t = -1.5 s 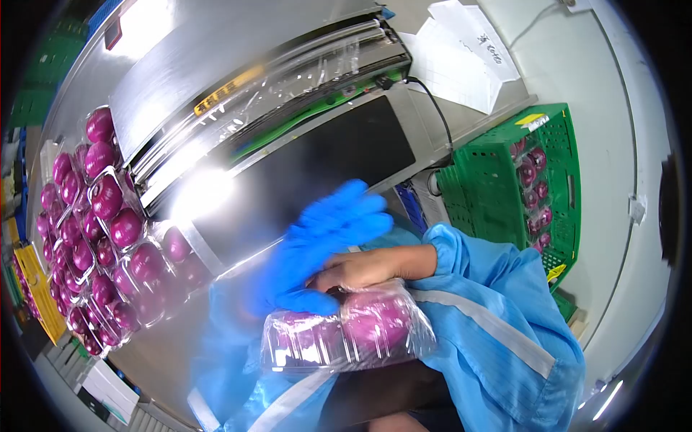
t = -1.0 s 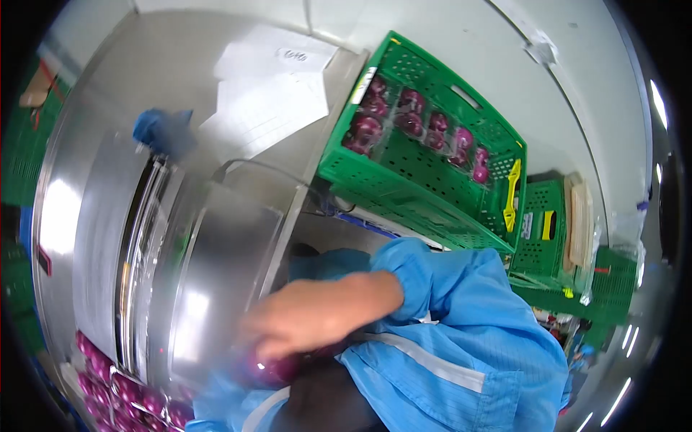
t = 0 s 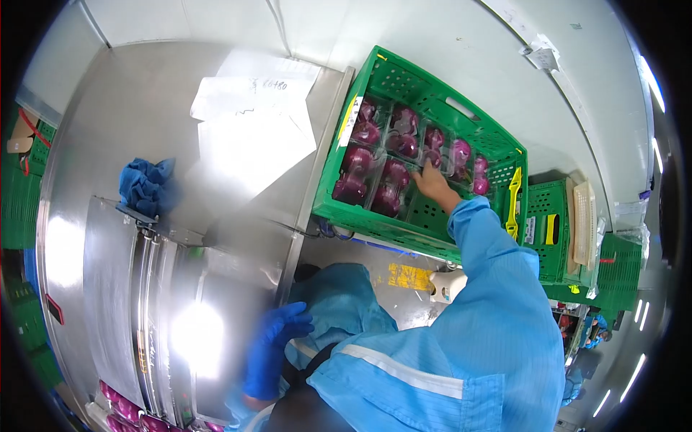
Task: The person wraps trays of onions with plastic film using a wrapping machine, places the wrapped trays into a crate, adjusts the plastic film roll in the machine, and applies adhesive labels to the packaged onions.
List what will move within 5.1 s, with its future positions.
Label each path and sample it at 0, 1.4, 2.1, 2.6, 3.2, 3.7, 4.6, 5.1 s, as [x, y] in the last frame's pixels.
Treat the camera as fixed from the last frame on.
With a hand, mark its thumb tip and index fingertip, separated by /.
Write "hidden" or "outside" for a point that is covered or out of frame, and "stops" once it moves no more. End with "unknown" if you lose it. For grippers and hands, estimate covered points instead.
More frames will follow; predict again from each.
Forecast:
clear tray of two red onions: hidden [124, 431] outside [108, 335] [86, 379] [139, 376] [211, 373] [285, 381]
left hand: [280, 319]/[295, 307] outside/[141, 430] outside [118, 375]/[118, 374] outside [120, 410]/[126, 401] [198, 419]/[198, 408] [259, 417]/[268, 423]
right hand: [414, 168]/[421, 160] [111, 431]/[106, 426] [98, 422]/[93, 415] [112, 322]/[115, 313] [91, 338]/[84, 328] [97, 352]/[118, 339] [187, 326]/[207, 320] [278, 314]/[297, 320]

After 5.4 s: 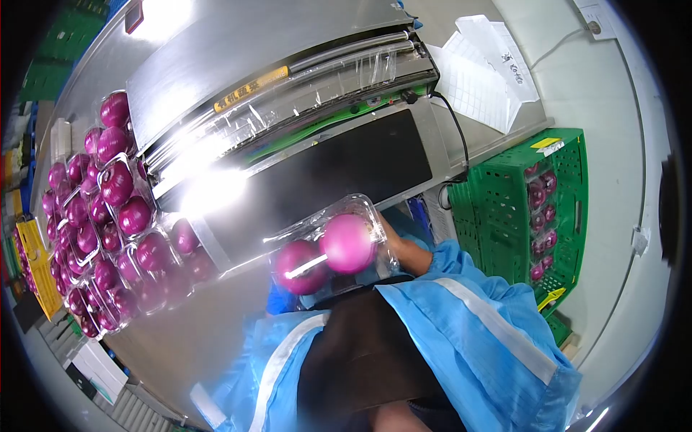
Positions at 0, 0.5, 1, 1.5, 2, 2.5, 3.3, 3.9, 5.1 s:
clear tray of two red onions: [327, 255] [377, 349] [420, 283] [526, 260] hidden hidden hidden hidden hidden
clear tray of two red onions: hidden hidden hidden hidden hidden [115, 286] [110, 293] [93, 311] [239, 17]
left hand: [294, 245]/[294, 254] [367, 327]/[383, 287] [498, 237]/[497, 250] [467, 194]/[457, 198] [417, 195]/[435, 193] [129, 298]/[125, 289] [131, 315]/[132, 316] [111, 333]/[115, 328] [136, 209]/[143, 192]
right hand: [347, 233]/[345, 231] [342, 304]/[328, 308] [471, 276]/[445, 242] [550, 259]/[537, 256] [532, 241]/[522, 243] [482, 35]/[478, 25] [102, 256]/[99, 252] [88, 273]/[86, 266] [433, 52]/[420, 45]

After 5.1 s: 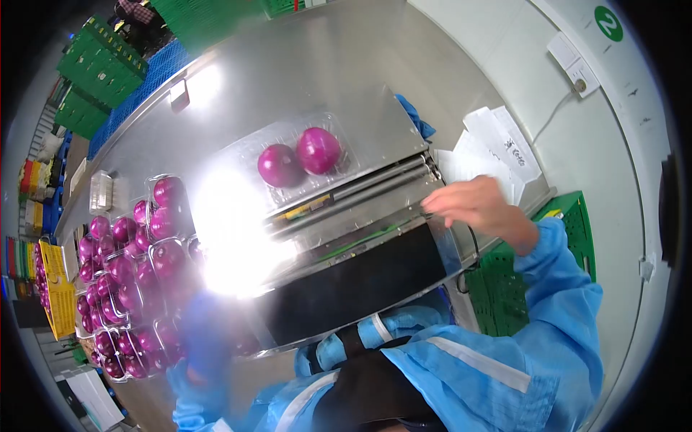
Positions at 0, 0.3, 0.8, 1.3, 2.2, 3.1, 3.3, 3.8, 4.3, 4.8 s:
clear tray of two red onions: [299, 158] [299, 158] [340, 278] [361, 318] [419, 409] [548, 341] [526, 341] hidden hidden hidden
left hand: [213, 297]/[219, 286] [213, 147]/[205, 135] [288, 286]/[284, 283] [254, 320]/[250, 327] [401, 378]/[402, 365] [491, 311]/[484, 314] [479, 314]/[472, 317] [393, 302]/[405, 300] [133, 330]/[134, 326] [131, 310]/[131, 310]
right hand: [441, 198]/[432, 195] [321, 97]/[332, 85] [376, 254]/[387, 245] [429, 259]/[441, 271] [381, 384]/[372, 381] [570, 334]/[561, 337] [548, 335]/[536, 341] [565, 313]/[563, 314] [200, 252]/[190, 239] [121, 258]/[118, 253]

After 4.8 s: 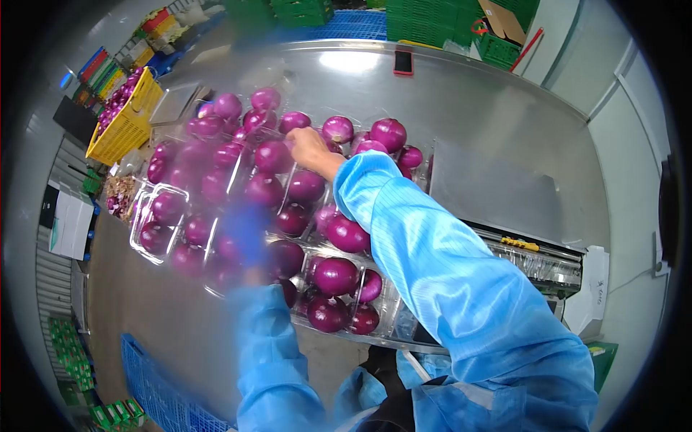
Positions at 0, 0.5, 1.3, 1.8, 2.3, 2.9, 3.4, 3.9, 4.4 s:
clear tray of two red onions: [268, 173] [502, 202] [563, 220] [561, 224] [537, 313] [472, 367] [493, 394] outside outside
left hand: [247, 202]/[246, 202] [453, 185]/[455, 178] [479, 275]/[491, 268] [521, 197]/[507, 185] [489, 292]/[483, 290] [420, 349]/[411, 355] [475, 364]/[469, 360] [534, 424]/[538, 414] outside
right hand: [292, 146]/[289, 139] [534, 214]/[526, 197] [589, 285]/[587, 281] [577, 214]/[572, 223] [561, 302]/[563, 299] [529, 351]/[525, 360] [525, 355]/[514, 373] [475, 417]/[471, 406] outside

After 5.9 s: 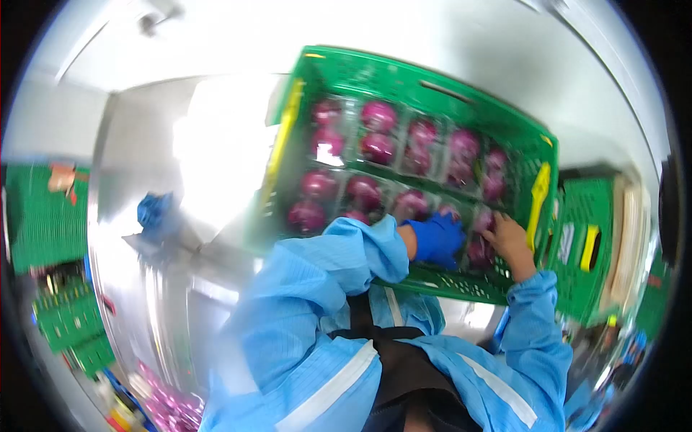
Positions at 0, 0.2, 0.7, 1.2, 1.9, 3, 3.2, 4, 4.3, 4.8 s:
white sheet of green adhesive labels: [229, 106] [229, 106] [222, 116] [196, 112] [264, 205] [255, 227] [240, 237] [304, 235] [314, 223] [338, 234]
left hand: [446, 260]/[462, 237] [422, 259]/[428, 230] [230, 293]/[233, 281] [214, 267]/[214, 252] [188, 253]/[174, 237] [204, 273]/[177, 254] [206, 280]/[162, 256] [242, 333]/[204, 283] [234, 312]/[229, 304] [242, 303]/[249, 295]
right hand: [483, 225]/[495, 208] [426, 149]/[428, 137] [242, 102]/[243, 95] [185, 88]/[187, 82] [258, 140]/[255, 148] [301, 175]/[294, 127] [260, 288]/[227, 247] [279, 292]/[279, 277] [311, 299]/[314, 285] [332, 300]/[337, 287]

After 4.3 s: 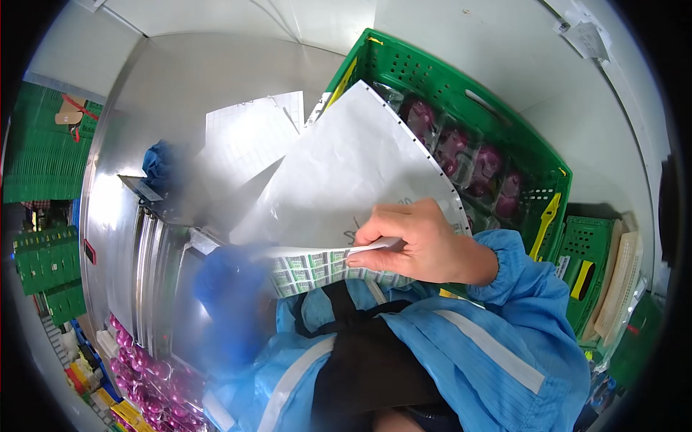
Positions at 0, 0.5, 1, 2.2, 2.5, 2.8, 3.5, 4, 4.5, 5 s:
white sheet of green adhesive labels: [351, 194] [380, 213] [381, 227] [424, 256] [378, 272] [363, 301] [372, 297] [366, 291] [346, 279] [304, 197]
small strip of adhesive labels: hidden hidden hidden [396, 242] [546, 160] [529, 182] hidden hidden hidden hidden
left hand: [263, 267]/[258, 258] [281, 256]/[288, 249] [313, 268]/[309, 256] [367, 265]/[364, 253] [281, 281]/[263, 255] [240, 301]/[229, 272] [256, 303]/[243, 283] [246, 305]/[234, 288] [225, 301]/[213, 285] [205, 290]/[197, 276]
right hand: [358, 263]/[365, 247] [375, 268]/[384, 254] [381, 265]/[389, 257] [399, 232]/[412, 223] [548, 146]/[547, 149] [524, 172]/[527, 171] [495, 151]/[499, 143] [463, 135]/[456, 118] [427, 106]/[410, 91] [402, 197]/[386, 155]

